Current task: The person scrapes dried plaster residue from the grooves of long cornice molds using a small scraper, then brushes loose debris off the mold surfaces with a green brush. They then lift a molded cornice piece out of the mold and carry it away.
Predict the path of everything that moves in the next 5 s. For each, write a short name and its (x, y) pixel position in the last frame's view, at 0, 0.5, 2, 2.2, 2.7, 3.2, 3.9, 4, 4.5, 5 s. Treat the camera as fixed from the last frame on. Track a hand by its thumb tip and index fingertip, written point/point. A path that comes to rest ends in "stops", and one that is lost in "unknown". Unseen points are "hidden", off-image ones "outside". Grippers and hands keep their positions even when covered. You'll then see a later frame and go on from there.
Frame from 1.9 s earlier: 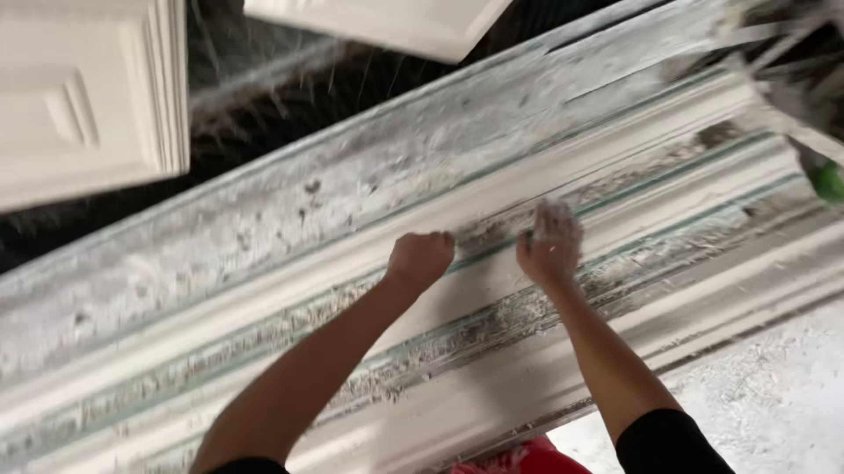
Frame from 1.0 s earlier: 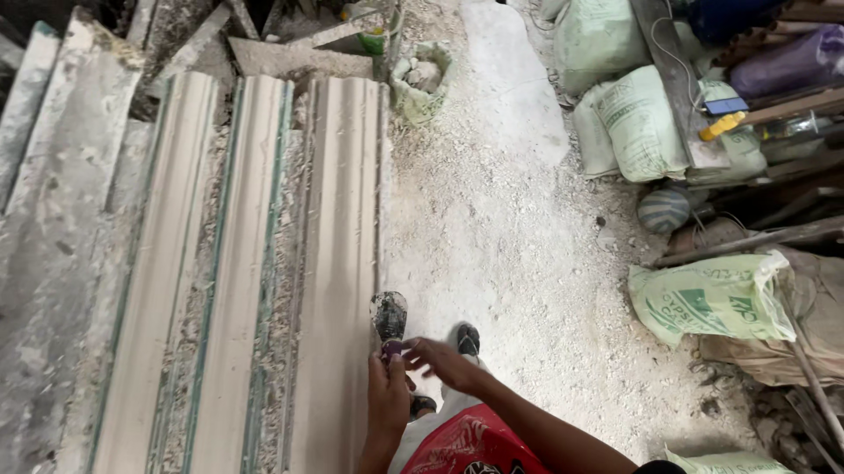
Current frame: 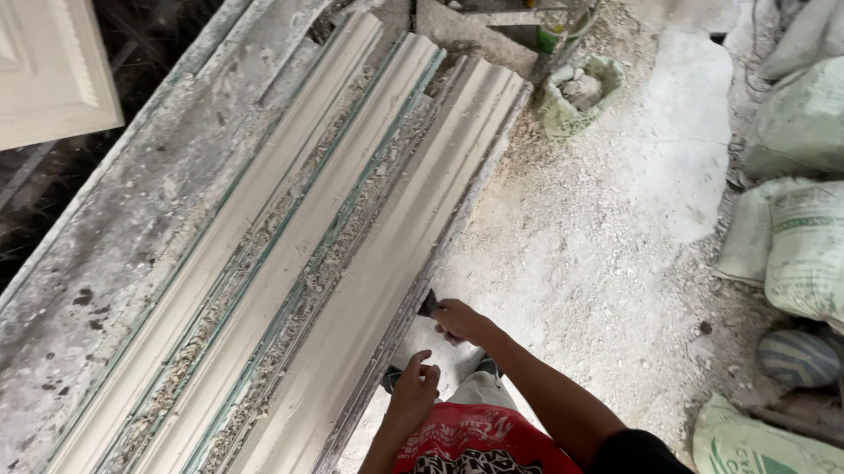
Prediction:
metal scraper with purple handle: (429, 305) (433, 311) (447, 301) (441, 299) (359, 308) (230, 312) (254, 257) (243, 279) (266, 277) (267, 248)
left hand: (436, 370)/(429, 355) (431, 355)/(428, 344) (400, 367)/(398, 354) (404, 367)/(402, 353) (370, 333)/(384, 326) (232, 345)/(232, 334) (249, 288)/(251, 266) (231, 317)/(236, 293) (261, 298)/(267, 288) (264, 278)/(263, 262)
right hand: (430, 313)/(427, 318) (433, 315)/(448, 315) (453, 317)/(466, 317) (449, 316)/(463, 319) (390, 386)/(378, 333) (310, 310)/(309, 286) (304, 251)/(295, 227) (306, 251)/(298, 227) (289, 248)/(281, 220) (345, 169)/(342, 148)

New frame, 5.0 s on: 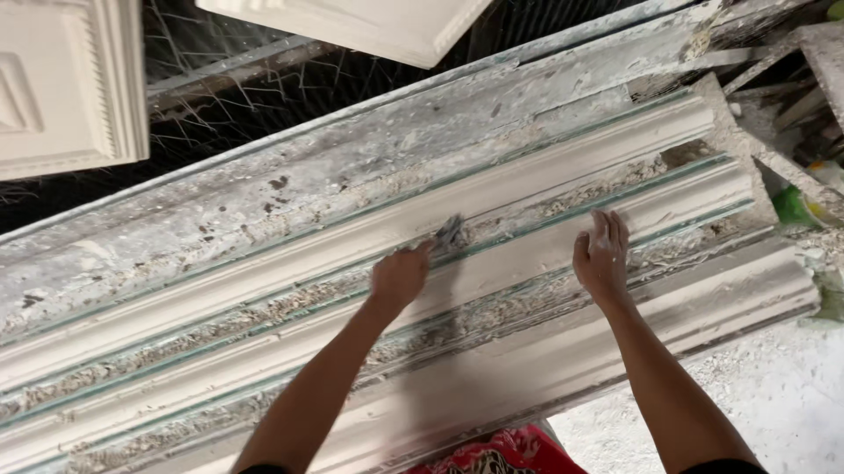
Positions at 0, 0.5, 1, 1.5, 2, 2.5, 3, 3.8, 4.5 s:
metal scraper with purple handle: (443, 234) (404, 244) (417, 231) (430, 218) (406, 235) (429, 237) (468, 229) (517, 213) (567, 204)
left hand: (422, 260)/(428, 242) (384, 265)/(397, 246) (440, 226)/(441, 228) (405, 230)/(411, 217) (387, 248)/(387, 237) (404, 251)/(409, 235) (438, 241)/(451, 226) (486, 242)/(496, 215) (540, 221)/(546, 202)
right hand: (580, 226)/(591, 203) (584, 202)/(592, 178) (580, 198)/(585, 171) (574, 196)/(583, 165) (580, 202)/(587, 175) (585, 205)/(590, 179) (587, 207)/(594, 184) (584, 208)/(596, 179) (653, 218)/(665, 191)

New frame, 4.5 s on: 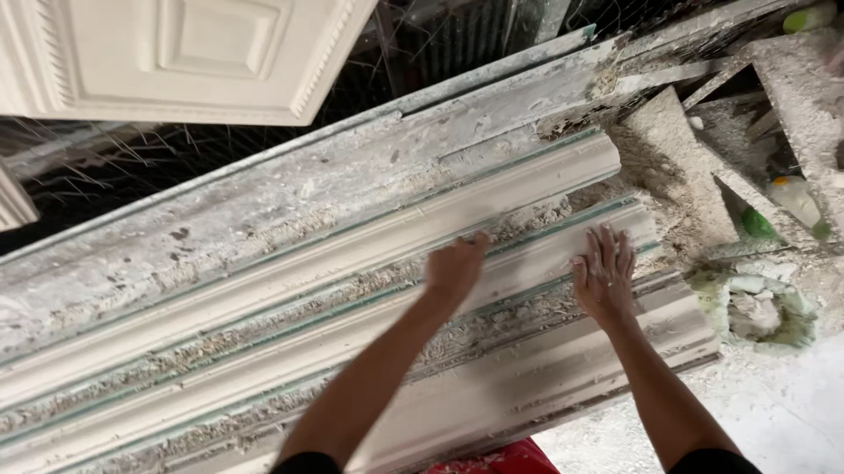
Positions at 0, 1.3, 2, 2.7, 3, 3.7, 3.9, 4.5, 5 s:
metal scraper with purple handle: (493, 238) hidden (560, 219) (568, 216) (587, 207) (330, 379) (268, 468) outside outside
left hand: (466, 256)/(473, 236) (565, 233)/(565, 208) (555, 266)/(569, 227) (574, 251)/(570, 225) (594, 243)/(585, 219) (343, 412)/(319, 397) outside outside outside
right hand: (574, 254)/(589, 225) (570, 268)/(583, 242) (567, 266)/(580, 238) (557, 271)/(582, 236) (550, 284)/(584, 241) (556, 239)/(568, 221) (426, 296)/(427, 283) outside outside

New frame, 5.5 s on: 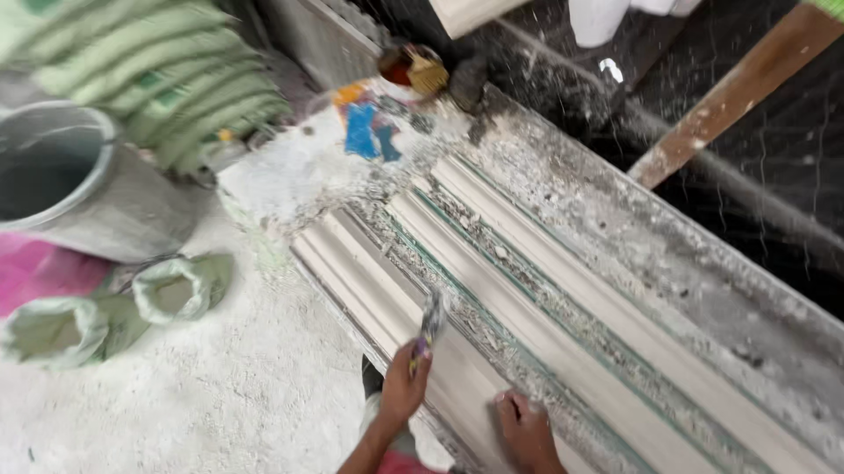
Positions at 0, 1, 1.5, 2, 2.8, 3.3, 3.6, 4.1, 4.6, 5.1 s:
metal scraper with purple handle: (427, 329) (382, 195) (405, 190) (413, 200) (390, 260) (286, 223) (271, 271) (314, 237) (325, 236) (284, 259)
left hand: (425, 348)/(415, 333) (373, 215)/(370, 210) (397, 206)/(394, 201) (406, 220)/(403, 209) (383, 278)/(385, 262) (276, 250)/(278, 231) (253, 292)/(263, 278) (289, 256)/(296, 246) (301, 252)/(309, 246) (245, 271)/(263, 264)
right hand: (500, 392)/(498, 396) (476, 361)/(476, 360) (473, 345)/(472, 348) (480, 346)/(481, 347) (455, 347)/(456, 347) (445, 338)/(447, 334) (428, 328)/(428, 319) (394, 303)/(401, 290) (398, 303)/(406, 288) (393, 295)/(403, 281)

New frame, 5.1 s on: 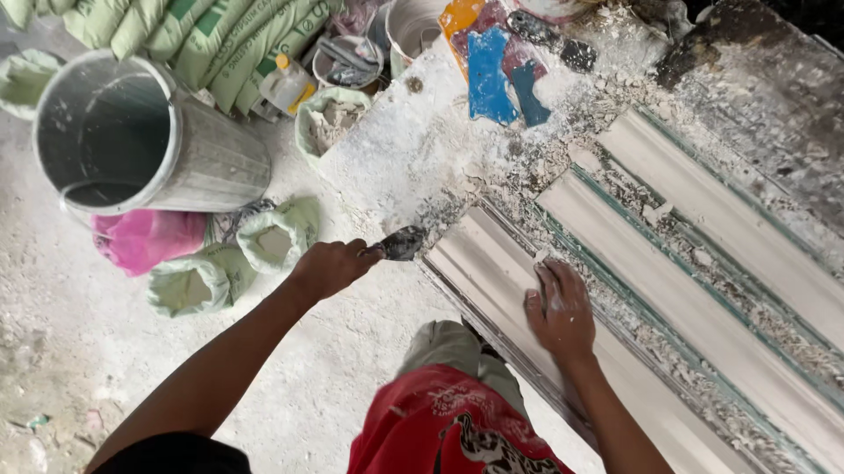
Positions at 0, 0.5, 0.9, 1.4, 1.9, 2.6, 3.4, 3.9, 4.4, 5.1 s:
metal scraper with purple handle: (396, 245) (410, 240) (387, 261) (366, 241) (425, 219) (407, 184) (479, 153) (487, 162) (467, 148) (343, 164)
left hand: (358, 264)/(374, 253) (393, 252)/(407, 244) (354, 288)/(369, 273) (337, 260)/(349, 251) (394, 240)/(407, 228) (376, 207)/(396, 195) (455, 161)/(463, 158) (454, 175)/(465, 167) (437, 168)/(448, 157) (324, 180)/(330, 177)
right hand: (533, 290)/(542, 269) (550, 295)/(556, 275) (536, 284)/(552, 264) (538, 285)/(552, 269) (536, 285)/(553, 269) (534, 287)/(550, 274) (536, 286)/(553, 272) (538, 289)/(552, 275) stops

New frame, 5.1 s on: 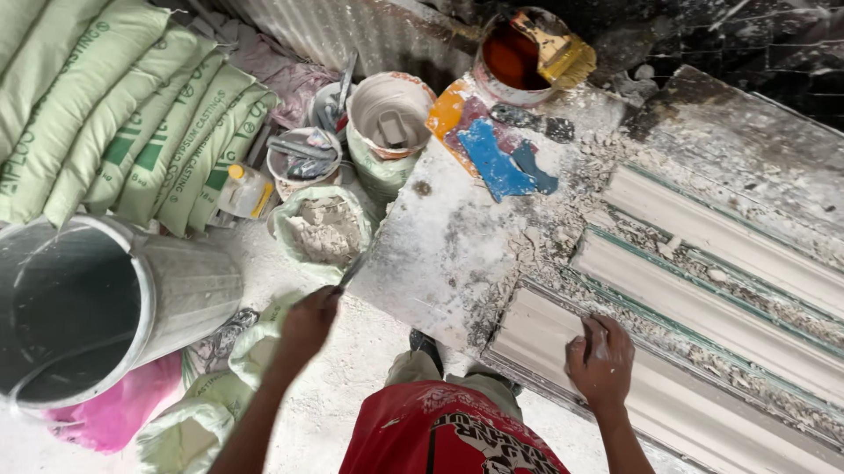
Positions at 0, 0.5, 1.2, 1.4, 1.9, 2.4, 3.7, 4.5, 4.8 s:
metal scraper with purple handle: (351, 273) (418, 184) (519, 218) (544, 158) (565, 177) (565, 180) (554, 132) (515, 146) (515, 146)
bright blue plastic scraper card: (493, 159) (493, 159) (493, 159) (493, 159) (472, 135) (479, 131) (478, 121) stops
dark teal plastic scraper card: (533, 167) (533, 167) (533, 167) (533, 167) (524, 187) hidden hidden hidden hidden
left hand: (338, 296)/(340, 289) (415, 202)/(403, 188) (505, 233)/(499, 215) (526, 187)/(522, 174) (516, 172)/(524, 169) (519, 192)/(526, 179) (509, 170)/(519, 146) (609, 168)/(597, 173) (627, 193)/(628, 184)
right hand: (581, 339)/(588, 320) (586, 338)/(592, 319) (585, 341)/(591, 323) (585, 342)/(591, 322) (582, 350)/(587, 330) (584, 365)/(587, 343) (583, 364)/(586, 343) (573, 349)/(574, 333) (586, 315)/(584, 302)

